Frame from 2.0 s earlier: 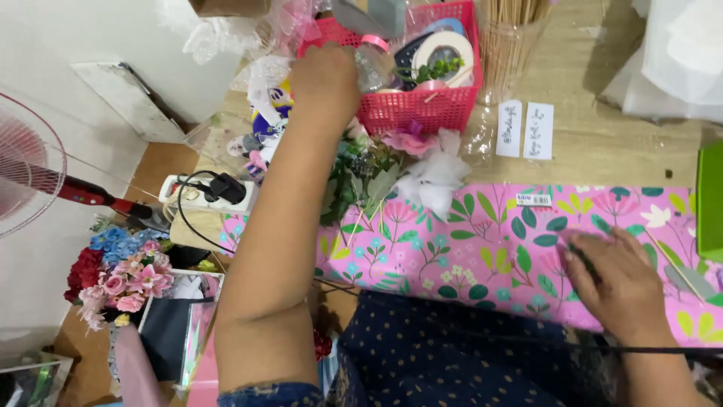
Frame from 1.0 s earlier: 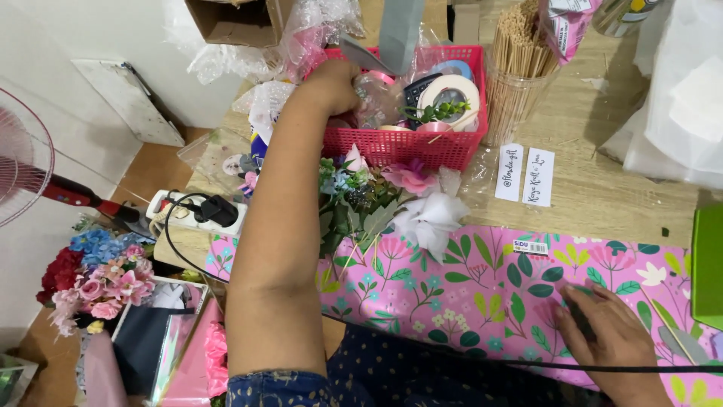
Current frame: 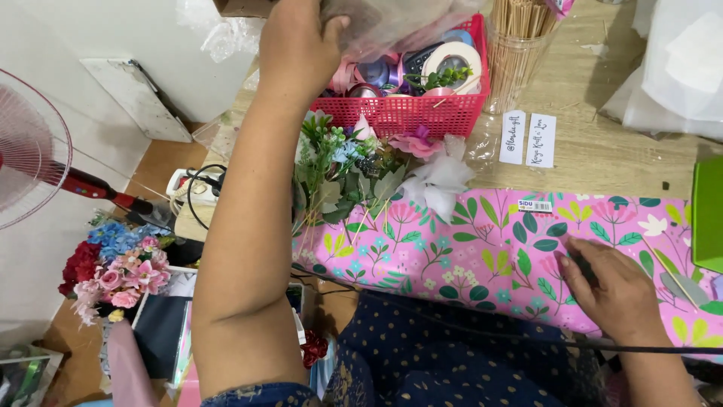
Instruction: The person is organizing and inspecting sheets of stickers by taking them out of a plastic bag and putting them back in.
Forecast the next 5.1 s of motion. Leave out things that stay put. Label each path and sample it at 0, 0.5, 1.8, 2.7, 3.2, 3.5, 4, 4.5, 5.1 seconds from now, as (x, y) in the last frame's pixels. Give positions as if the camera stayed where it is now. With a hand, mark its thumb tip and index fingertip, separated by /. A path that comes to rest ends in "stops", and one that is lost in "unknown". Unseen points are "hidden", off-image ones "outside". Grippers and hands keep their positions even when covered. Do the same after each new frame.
clear plastic bag: (398, 23) (467, 97) (556, 258) (538, 248) (534, 252) (526, 243) (543, 245) (572, 252) (559, 264)
green sticker pack: hidden (398, 145) (461, 271) (459, 263) stops
left hand: (340, 21)/outside (380, 141)/(364, 114) (451, 254)/(430, 206) (417, 202)/(417, 188) (436, 258)/(445, 235) (440, 286)/(445, 246) (423, 283)/(433, 247) (420, 285)/(427, 244) (420, 284)/(424, 244)
right hand: (562, 260)/(569, 240) (629, 243)/(644, 221) (663, 284)/(719, 269) (535, 259)/(559, 209) (511, 268)/(539, 211) (501, 286)/(522, 229) (644, 267)/(673, 236) outside (581, 291)/(542, 270)

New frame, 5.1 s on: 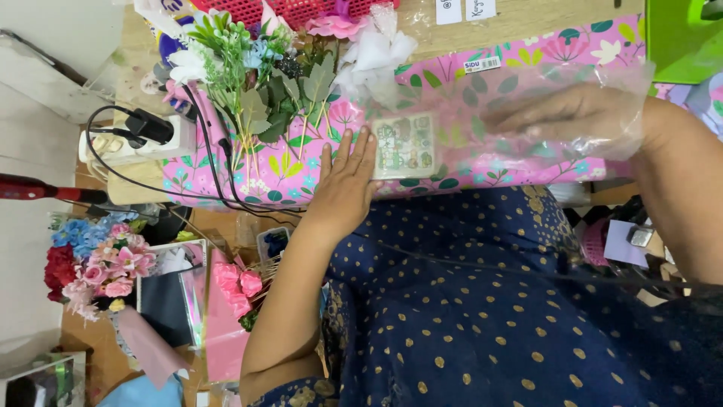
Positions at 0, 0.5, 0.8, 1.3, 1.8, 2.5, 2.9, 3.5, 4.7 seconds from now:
clear plastic bag: (508, 116) (490, 120) (483, 117) (475, 121) (467, 124) (455, 119) (392, 102) (422, 87) (298, 124)
green sticker pack: (403, 146) (403, 146) (413, 143) (411, 147) (407, 144) (436, 115) (505, 97) (640, 20) (471, 38)
left hand: (379, 180)/(373, 137) (386, 183)/(380, 138) (386, 184)/(387, 141) (388, 180)/(372, 126) (383, 176)/(362, 118) (305, 135)/(320, 131) (244, 114)/(257, 106) (326, 117)/(278, 83) (349, 144)/(419, 117)
right hand: (533, 137)/(494, 128) (481, 123)/(450, 121) (448, 118)/(444, 120) (425, 140)/(433, 137) (434, 155)/(435, 136) (487, 124)/(480, 102) (538, 112)/(540, 91) (658, 33)/(680, 35) (504, 29)/(517, 17)

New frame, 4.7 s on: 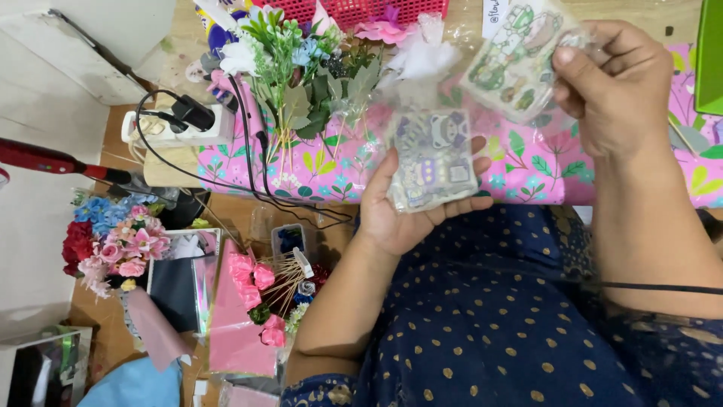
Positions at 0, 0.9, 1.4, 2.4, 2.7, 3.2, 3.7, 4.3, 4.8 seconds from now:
green sticker pack: (522, 59) hidden hidden hidden (468, 111) stops
blue sticker pack: hidden hidden hidden (439, 121) (447, 124) (362, 118) (341, 138) (417, 122) (497, 73)
purple sticker sheets: (433, 158) (450, 144) (477, 132) (527, 98) (572, 77) (500, 97) (424, 123) hidden hidden
stack of bear cartoon sticker sheets: hidden hidden hidden (404, 133) (395, 132) (317, 137) (301, 154) (368, 143) (393, 134)
left hand: (390, 150)/(458, 130) (387, 132)/(466, 114) (418, 139)/(473, 123) (425, 146)/(449, 132) (428, 148)/(427, 148) (339, 150)/(337, 120) (322, 164)/(323, 136) (395, 149)/(377, 124) (394, 157)/(370, 132)
right hand: (553, 52)/(566, 42) (458, 206)/(453, 91) (461, 189)/(480, 85) (511, 121)/(578, 35) (570, 87)/(573, 60) (513, 100)/(529, 71) (425, 129)/(437, 78) (435, 129)/(440, 113) (519, 75)/(528, 50)

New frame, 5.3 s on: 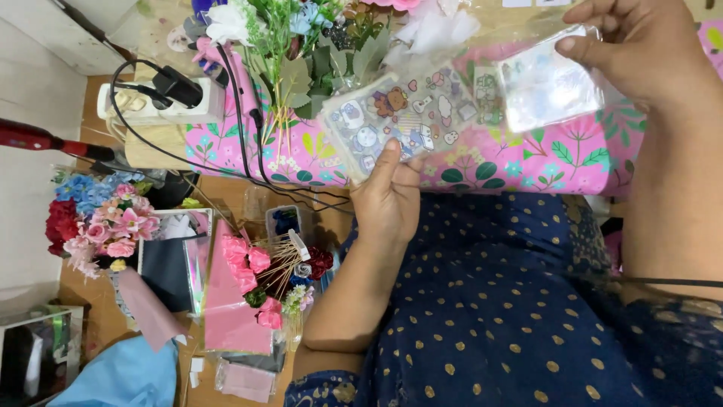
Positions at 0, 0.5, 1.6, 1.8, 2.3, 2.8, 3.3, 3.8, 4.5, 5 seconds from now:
blue sticker pack: (550, 81) (548, 79) (515, 116) (521, 109) (541, 99) (545, 105) stops
stack of bear cartoon sticker sheets: (395, 119) (406, 120) (417, 128) (412, 119) (418, 123) (422, 121) (445, 128) (463, 112) (579, 65) (451, 105)
left hand: (393, 144)/(370, 122) (404, 146)/(382, 121) (445, 150)/(426, 129) (435, 146)/(405, 119) (429, 146)/(392, 120) (420, 148)/(397, 112) (416, 154)/(423, 117) (441, 122)/(438, 77) (438, 132)/(404, 63) (405, 122)/(409, 60)
right hand: (564, 42)/(574, 18) (567, 40)/outside (541, 84)/(549, 38) (535, 97)/(559, 33) (556, 71)/(577, 37) (465, 139)/(476, 78) (474, 132)/(504, 54) (481, 110)/(525, 34) (594, 56)/outside (478, 105)/(531, 32)

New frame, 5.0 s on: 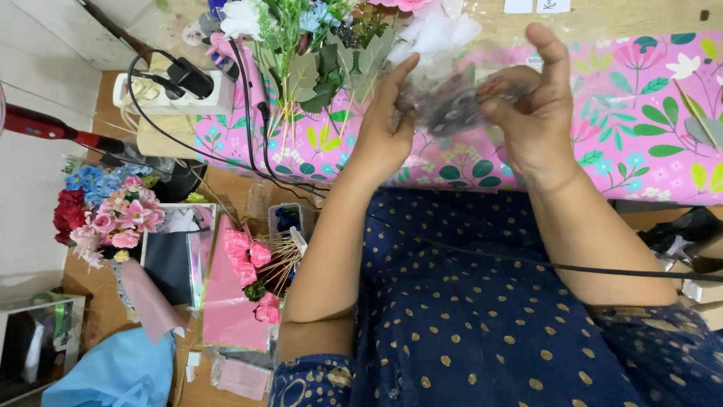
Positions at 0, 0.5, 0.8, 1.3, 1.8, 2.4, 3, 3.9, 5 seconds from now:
stack of bear cartoon sticker sheets: (454, 102) (446, 111) (455, 105) (480, 90) (486, 91) (497, 82) (439, 114) (434, 129) (405, 114)
left hand: (410, 118)/(416, 57) (431, 138)/(426, 81) (434, 124)/(434, 91) (452, 109)/(444, 95) (366, 82)/(373, 67) (444, 125)/(434, 101) (419, 130)/(410, 100) (433, 133)/(418, 106) (398, 122)/(385, 104)
right hand: (481, 103)/(534, 34) (463, 110)/(497, 69) (471, 101)/(510, 62) (489, 77)/(484, 68) (503, 76)/(503, 70) (526, 70)/(521, 59) (445, 123)/(457, 83) (421, 160)/(426, 101) (498, 110)/(523, 46)

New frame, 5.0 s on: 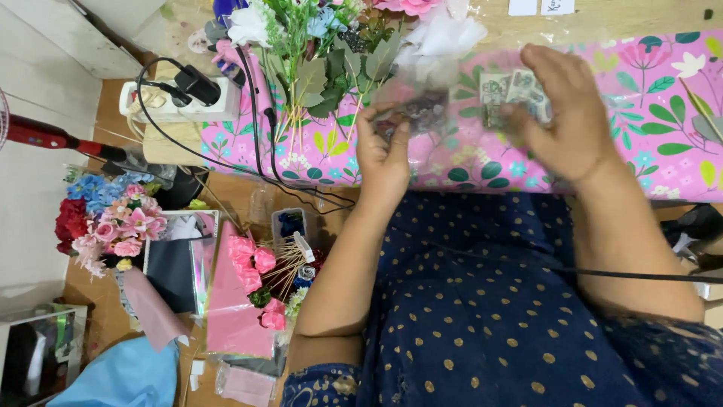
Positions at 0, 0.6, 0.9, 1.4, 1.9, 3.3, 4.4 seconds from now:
clear plastic bag: (465, 124) (465, 124) (465, 124) (465, 124) (465, 124) (465, 124) (494, 121)
green sticker pack: (497, 96) (497, 96) (497, 96) (497, 96) (516, 109) hidden hidden
blue sticker pack: (531, 96) (555, 98) (614, 73) (515, 100) (519, 98) (461, 115) outside
stack of bear cartoon sticker sheets: (412, 119) (422, 117) (422, 115) (413, 125) (424, 120) (454, 121) hidden
left hand: (405, 127)/(393, 109) (414, 127)/(394, 99) (411, 125)/(390, 93) (402, 135)/(387, 115) (410, 133)/(398, 109) (442, 128)/(442, 111) (371, 124)/(348, 102)
right hand: (506, 114)/(531, 49) (569, 92)/(575, 38) (635, 54)/(665, 10) (516, 107)/(511, 53) (535, 103)/(529, 79) (469, 126)/(484, 95) outside

